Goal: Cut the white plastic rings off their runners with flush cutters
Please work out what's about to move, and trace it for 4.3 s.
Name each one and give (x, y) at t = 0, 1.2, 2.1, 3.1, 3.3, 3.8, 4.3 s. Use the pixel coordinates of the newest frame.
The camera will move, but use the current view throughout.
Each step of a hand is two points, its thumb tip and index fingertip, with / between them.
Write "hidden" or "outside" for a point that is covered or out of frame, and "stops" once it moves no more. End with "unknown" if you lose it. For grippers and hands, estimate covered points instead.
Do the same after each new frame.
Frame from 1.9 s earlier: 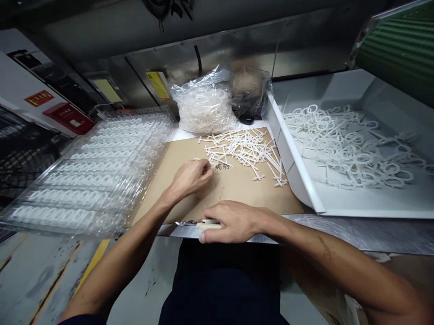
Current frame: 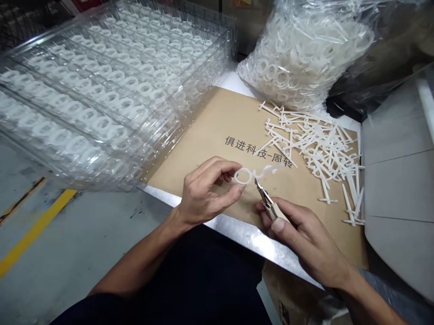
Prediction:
white plastic ring: (243, 176) (247, 179) (247, 182) (246, 180) (246, 182) (246, 182) (224, 189)
white plastic runner with curved end: (271, 169) (276, 175) (276, 178) (271, 188) stops
left hand: (242, 182)/(241, 172) (247, 187)/(248, 172) (247, 187)/(249, 178) (250, 192)/(245, 176) (252, 193)/(246, 178) (252, 194)/(246, 178) (229, 201)/(231, 178)
right hand: (269, 216)/(259, 217) (269, 213)/(259, 217) (270, 212)/(259, 220) (271, 204)/(258, 216) (271, 205)/(257, 215) (271, 207)/(258, 216) (271, 208)/(263, 225)

